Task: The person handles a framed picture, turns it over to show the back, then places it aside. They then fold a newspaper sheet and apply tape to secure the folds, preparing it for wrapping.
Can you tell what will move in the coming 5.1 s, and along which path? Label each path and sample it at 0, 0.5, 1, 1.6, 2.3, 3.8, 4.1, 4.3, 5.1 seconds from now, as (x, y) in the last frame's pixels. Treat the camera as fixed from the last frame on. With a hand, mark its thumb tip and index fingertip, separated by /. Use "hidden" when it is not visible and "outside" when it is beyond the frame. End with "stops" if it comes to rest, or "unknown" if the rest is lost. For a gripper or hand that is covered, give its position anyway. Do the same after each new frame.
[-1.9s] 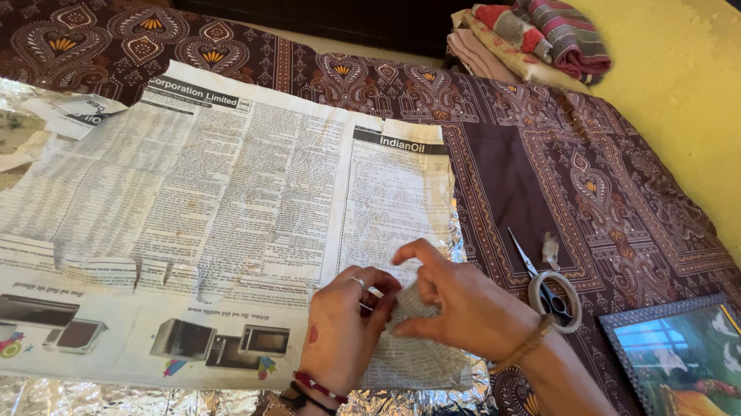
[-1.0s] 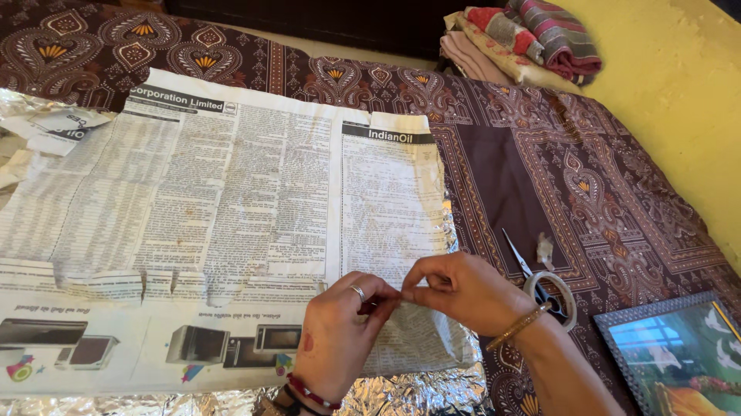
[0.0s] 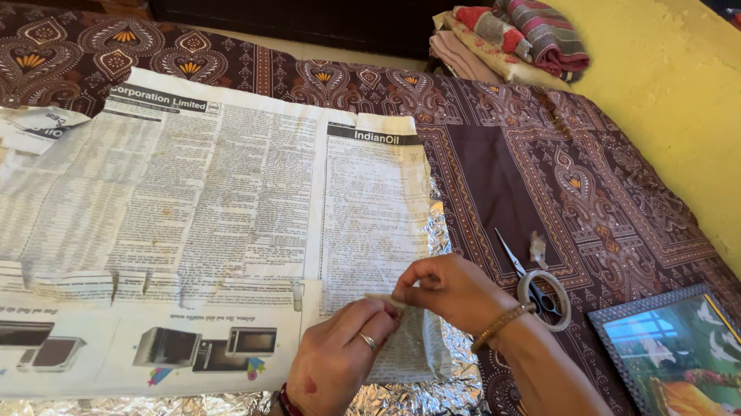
newspaper sheet: (218, 239) (215, 240) (219, 242) (222, 240) (234, 236) stops
left hand: (387, 330)/(392, 317) (389, 342)/(390, 331) (373, 283)/(370, 264) (392, 318)/(364, 226) (385, 316)/(391, 275) (415, 286)/(410, 280) (410, 278)/(404, 278) (409, 277)/(405, 275) (422, 281)/(418, 260)
right hand: (400, 299)/(402, 300) (403, 288)/(408, 289) (415, 228)/(402, 241) (409, 247)/(408, 250) (504, 188)/(505, 220) (427, 284)/(430, 275) (435, 289)/(436, 281) (433, 288)/(437, 280) (436, 271)/(433, 269)

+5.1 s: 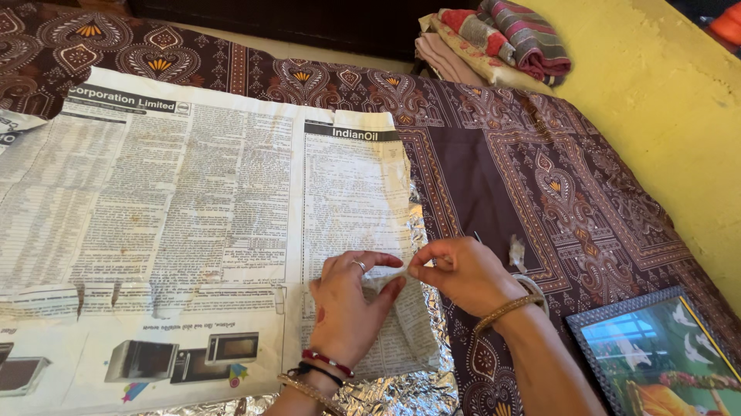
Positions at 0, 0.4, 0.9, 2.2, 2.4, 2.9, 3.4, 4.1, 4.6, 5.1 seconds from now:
left hand: (402, 286)/(398, 265) (404, 282)/(399, 274) (395, 300)/(402, 289) (397, 282)/(397, 258) (397, 287)/(399, 263) (397, 275)/(391, 269) (401, 288)/(403, 281) (400, 273)/(392, 268) (394, 266)/(386, 261) (392, 277)/(391, 255)
right hand: (416, 276)/(413, 274) (411, 279)/(412, 280) (416, 281)/(410, 286) (408, 280)/(409, 262) (407, 277)/(408, 258) (406, 277)/(404, 275) (416, 269)/(412, 281) (420, 255)/(412, 273) (403, 288)/(414, 275) (405, 269)/(411, 261)

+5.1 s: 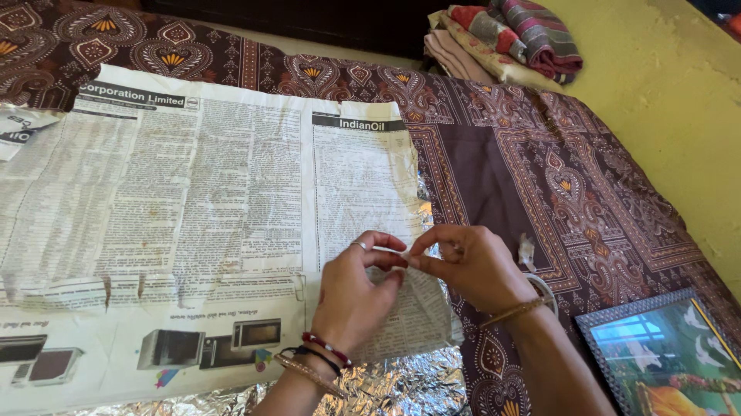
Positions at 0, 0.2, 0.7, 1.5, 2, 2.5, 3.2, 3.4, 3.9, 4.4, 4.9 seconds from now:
newspaper sheet: (217, 235) (216, 235) (216, 233) (208, 245) (208, 245) (208, 245) (194, 241) (191, 242) (186, 241) (165, 245) (165, 245)
crumpled clear tape scraps: (413, 260) (411, 262) (437, 222) (397, 231) hidden hidden (241, 281) (238, 279) (238, 286) hidden hidden
left hand: (401, 272)/(400, 251) (419, 277)/(398, 239) (422, 271)/(403, 230) (292, 252)/(294, 236) (151, 268)/(156, 251) (225, 295)/(219, 287) (227, 279)/(228, 278) (229, 279)/(230, 278) (225, 281)/(227, 282) (136, 246)/(140, 240) (71, 261)/(76, 249)
right hand: (413, 265)/(419, 257) (410, 270)/(415, 265) (442, 224)/(438, 225) (405, 223)/(412, 230) (340, 249)/(341, 269) (277, 257)/(269, 245) (253, 288)/(256, 276) (249, 286)/(253, 271) (250, 292)/(253, 284) (311, 226)/(317, 256) (301, 229)/(279, 243)

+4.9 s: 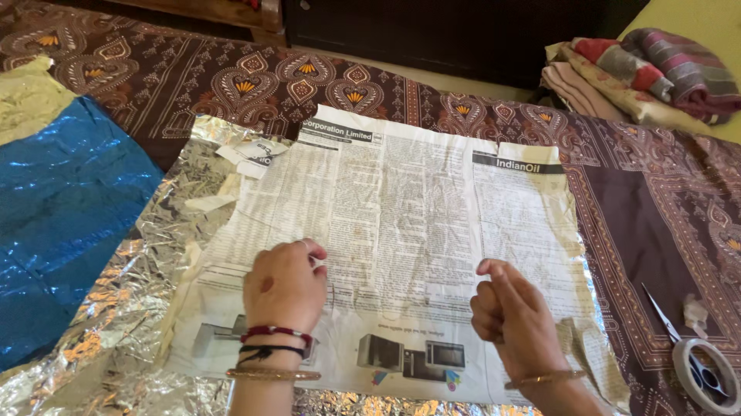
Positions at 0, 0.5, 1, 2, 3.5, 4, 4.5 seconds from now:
left hand: (319, 267)/(321, 259) (365, 294)/(366, 298) (405, 306)/(399, 301) (404, 301)/(401, 299) (400, 294)/(401, 295) (398, 295)/(396, 308) (409, 311)/(400, 296)
right hand: (498, 266)/(476, 275) (454, 286)/(433, 281) (415, 311)/(419, 306) (421, 306)/(421, 305) (423, 310)/(425, 303) (425, 309)/(424, 301) (428, 300)/(430, 299)

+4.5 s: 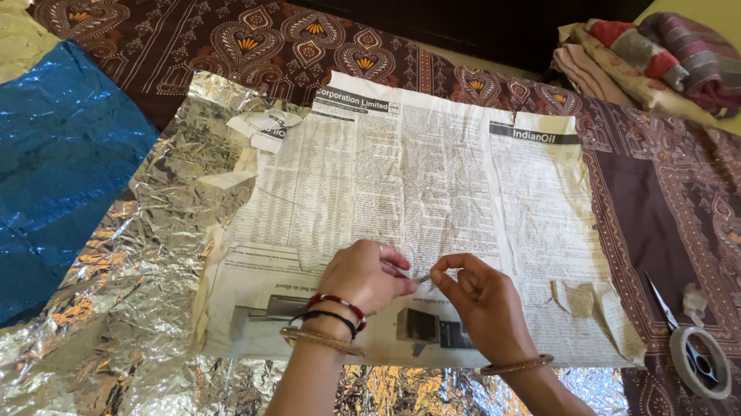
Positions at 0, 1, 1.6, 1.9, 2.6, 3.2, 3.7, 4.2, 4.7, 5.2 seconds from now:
crumpled clear tape scraps: (424, 278) (426, 279) (433, 279) (483, 258) (472, 256) (493, 282) (483, 285) (478, 260) (467, 265) (459, 266)
left hand: (417, 288)/(407, 273) (422, 294)/(411, 260) (424, 292)/(413, 266) (419, 277)/(413, 246) (457, 257)/(456, 250) (504, 293)/(496, 266) (497, 291)/(498, 276) (462, 256)/(458, 248) (456, 272)/(467, 256) (456, 264)/(460, 250)
right hand: (436, 278)/(438, 277) (437, 284)/(439, 281) (445, 280)/(445, 277) (486, 255)/(487, 259) (482, 253)/(458, 265) (547, 238)/(471, 233) (552, 230)/(477, 222) (536, 235)/(467, 226) (482, 270)/(484, 255) (470, 274)/(462, 259)

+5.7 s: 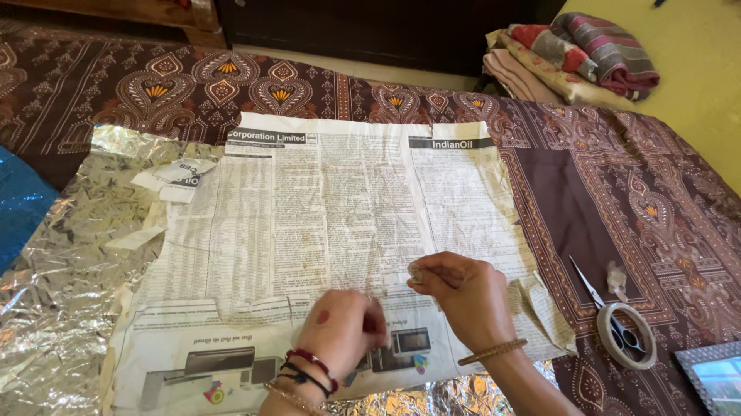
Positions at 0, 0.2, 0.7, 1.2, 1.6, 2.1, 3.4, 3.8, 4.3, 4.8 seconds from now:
crumpled clear tape scraps: (416, 274) (402, 275) (392, 285) (388, 288) (381, 277) (402, 283) (404, 274) (435, 285) (624, 272) (639, 281)
left hand: (386, 340)/(382, 332) (378, 281)/(383, 278) (388, 282)/(388, 279) (383, 283)/(389, 278) (372, 281)/(374, 277) (393, 287)/(396, 286) (392, 277)/(386, 246) (414, 304)/(415, 248) (326, 278)/(341, 270) (309, 287)/(325, 287)
right hand: (422, 274)/(418, 268) (411, 276)/(406, 266) (405, 289)/(400, 269) (400, 286)/(397, 281) (395, 289)/(391, 274) (405, 285)/(407, 266) (412, 290)/(407, 278) (442, 271)/(439, 260) (642, 267)/(638, 259) (651, 287)/(649, 274)

